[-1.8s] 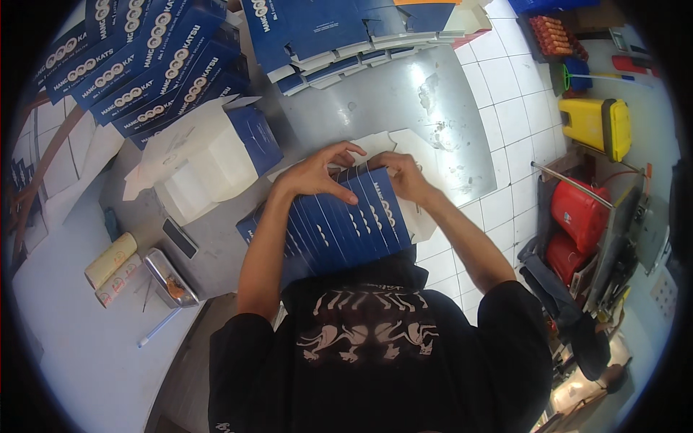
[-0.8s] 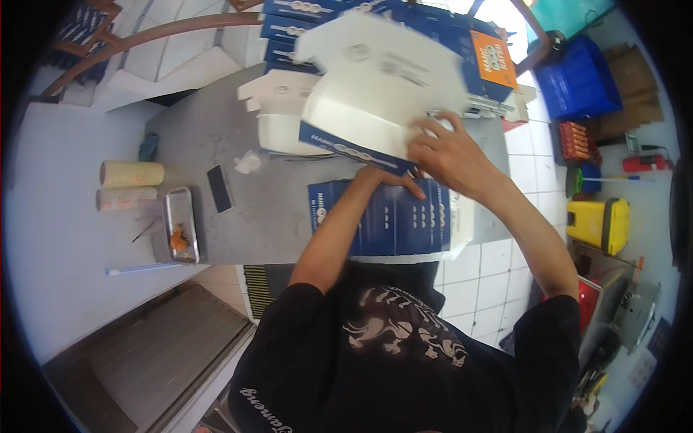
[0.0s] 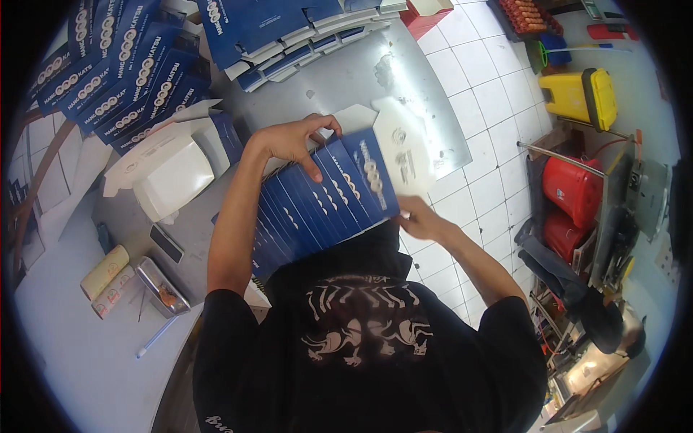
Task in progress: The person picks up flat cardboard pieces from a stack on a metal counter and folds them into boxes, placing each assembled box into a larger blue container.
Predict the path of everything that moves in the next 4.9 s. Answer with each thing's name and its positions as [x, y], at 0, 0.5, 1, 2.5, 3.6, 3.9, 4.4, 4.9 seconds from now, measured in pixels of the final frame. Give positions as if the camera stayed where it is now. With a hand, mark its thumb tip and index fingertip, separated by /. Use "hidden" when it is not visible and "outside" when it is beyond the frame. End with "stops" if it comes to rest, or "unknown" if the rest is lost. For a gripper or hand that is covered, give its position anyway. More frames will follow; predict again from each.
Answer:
blue and white cardboard box: [388, 165] [376, 176] [378, 176] hidden hidden hidden hidden hidden
blue and white cardboard box: [171, 166] [171, 166] [171, 166] [268, 75] [384, 171] [384, 178] [384, 184] [378, 175]
left hand: [317, 185]/[340, 138] [316, 183]/[337, 137] [319, 185]/[339, 141] [330, 168]/[317, 138] [330, 181]/[346, 137] stops
right hand: [394, 217]/[379, 206] [360, 146]/[350, 139] [347, 155]/[344, 144] [315, 196]/[305, 180] [365, 141]/[355, 134] [370, 147]/[356, 144] [371, 151]/[355, 151] [337, 152]/[348, 140]

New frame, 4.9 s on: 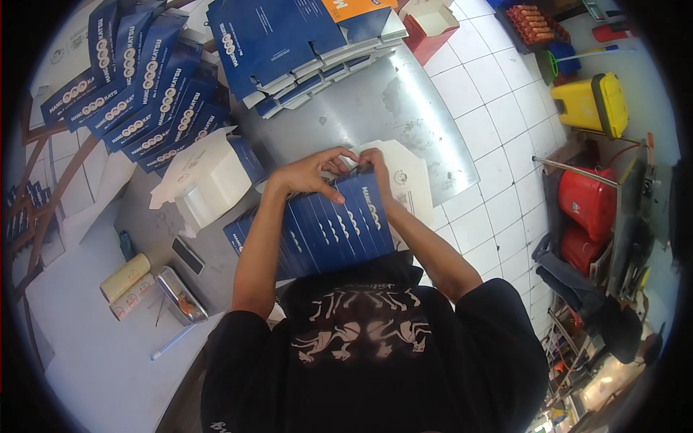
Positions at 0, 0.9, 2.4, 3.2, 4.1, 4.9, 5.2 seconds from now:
row of nested blue boxes: [314, 231] [309, 225] [306, 233] [304, 234] [298, 222] [302, 227] [301, 227]
blue and white cardboard box: [208, 180] [213, 177] [386, 204] [382, 198] hidden hidden hidden
blue and white cardboard box: hidden [204, 190] [204, 190] [204, 190] [187, 175] [390, 186] [397, 189]
left hand: [340, 205]/[355, 164] [340, 182]/[319, 152] [334, 206]/[347, 168] [335, 208]/[345, 162] [339, 179]/[326, 164] [336, 201]/[350, 160] [335, 204]/[348, 164]
right hand: [348, 176]/[358, 164] [265, 189]/[261, 186] [370, 179]/[364, 172] [334, 183]/[343, 156] [209, 217]/[207, 213] [393, 195]/[388, 197] [395, 155]/[391, 141]

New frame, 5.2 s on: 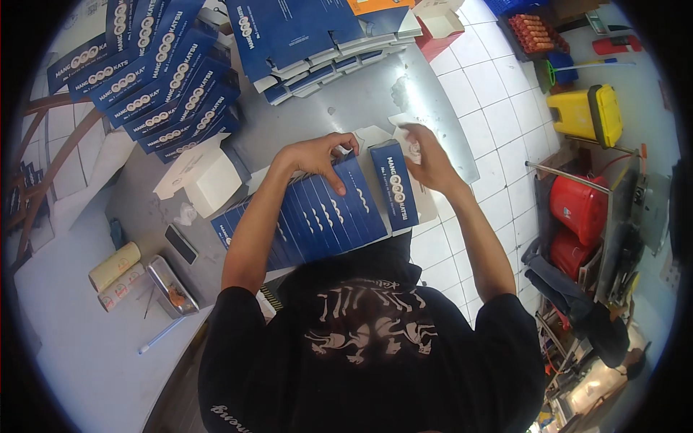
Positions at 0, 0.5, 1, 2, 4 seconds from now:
row of nested blue boxes: [305, 214] [306, 219] [300, 222] [287, 228] [301, 223]
blue and white cardboard box: [403, 182] [390, 194] [383, 202] [365, 200] hidden
blue and white cardboard box: [206, 176] [206, 176] [206, 176] [206, 176] [384, 199]
left hand: [342, 193]/[355, 155] [341, 198]/[355, 159] [338, 203]/[354, 168] [336, 192]/[334, 159] [320, 205]/[341, 166]
right hand: [403, 148]/[400, 134] [378, 167]/[367, 162] [370, 178]/[359, 171] [360, 145]/[353, 130] [391, 241]/[372, 236]

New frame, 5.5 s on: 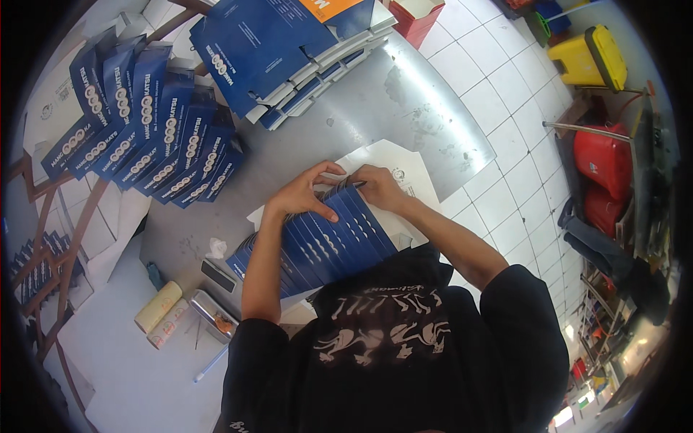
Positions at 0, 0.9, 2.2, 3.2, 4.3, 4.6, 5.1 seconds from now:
row of nested blue boxes: [319, 240] [303, 253] [286, 266] [281, 270] [281, 270] [286, 265] [295, 261]
blue and white cardboard box: [65, 117] hidden hidden [54, 184] hidden [244, 221] [347, 217]
left hand: [334, 222]/[343, 179] [334, 211]/[314, 199] [298, 227]/[276, 223] [234, 182]/[244, 167] [223, 180]/[229, 170] [309, 206]/[303, 179] [313, 224]/[314, 194]
right hand: [359, 191]/[349, 180] [347, 180]/[346, 156] [366, 249]/[359, 242] [119, 147]/[116, 145] [52, 283]/[43, 260] [352, 229]/[342, 217] [373, 232]/[369, 223]

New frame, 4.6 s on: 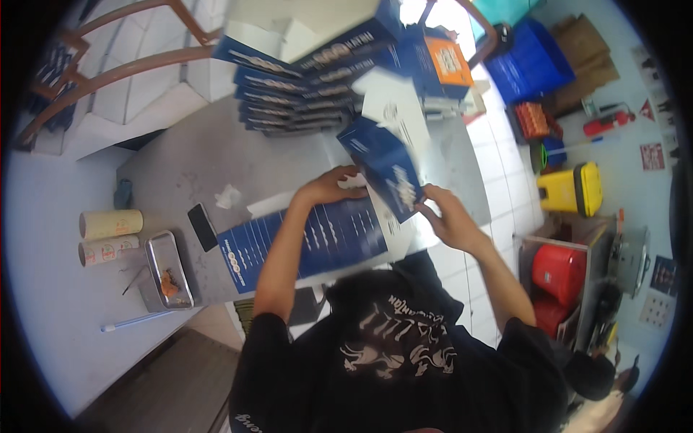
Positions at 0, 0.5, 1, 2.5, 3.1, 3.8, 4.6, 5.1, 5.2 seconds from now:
blue and white cardboard box: [388, 146] [390, 220] [380, 225] hidden hidden hidden hidden hidden hidden
blue and white cardboard box: [303, 32] [303, 32] [303, 32] [382, 14] [387, 218] [379, 228] hidden hidden hidden
blue and white cardboard box: hidden hidden hidden [269, 38] [269, 38] [269, 38] [269, 38] outside outside
left hand: [364, 194]/[361, 176] [353, 213]/[360, 193] [345, 220]/[359, 196] [339, 210]/[345, 181] [344, 215]/[356, 190] [346, 214]/[358, 192] [346, 213]/[349, 183] [346, 204]/[354, 174] [342, 207]/[351, 175]
right hand: [419, 210]/[417, 196] [396, 241]/[391, 235] [375, 204]/[367, 198] [463, 55]/[446, 39] [387, 259]/[379, 250] [367, 203]/[360, 195] [416, 93]/[401, 75] [289, 22]/[289, 13] [342, 31]/[342, 19]

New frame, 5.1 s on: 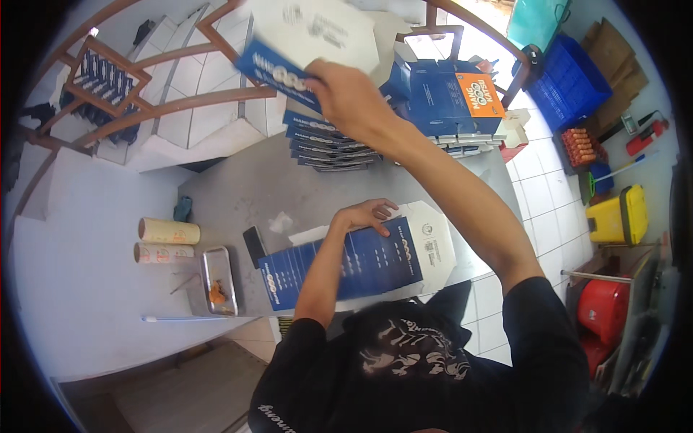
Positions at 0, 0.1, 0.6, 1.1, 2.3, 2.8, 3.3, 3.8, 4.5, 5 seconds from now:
row of nested blue boxes: [342, 265] [338, 268] [348, 268] [348, 264] [344, 270] [349, 266] [355, 265] [358, 264] [348, 269] [345, 267]
blue and white cardboard box: [309, 52] [307, 64] [438, 240] [428, 248] hidden hidden hidden hidden hidden hidden
blue and white cardboard box: hidden hidden [326, 114] [326, 114] [326, 114] [497, 156] [433, 256] [426, 262] hidden hidden
blue and white cardboard box: hidden hidden hidden hidden hidden [343, 106] [343, 106] [343, 106] [343, 106] [321, 66]
left hand: [386, 237]/[396, 209] [381, 240]/[393, 210] [391, 246]/[405, 223] [389, 245]/[402, 222] [390, 246]/[398, 218] [392, 247]/[413, 216] [389, 246]/[407, 220] stops
right hand: [311, 84]/[311, 75] [342, 95]/[343, 83] [433, 259]/[431, 257] [432, 263]/[430, 266] [433, 149]/[413, 136] [480, 212]/[467, 205] [448, 282]/[435, 268] [418, 233]/[413, 225] [414, 150]/[398, 140] [361, 131]/[359, 119]

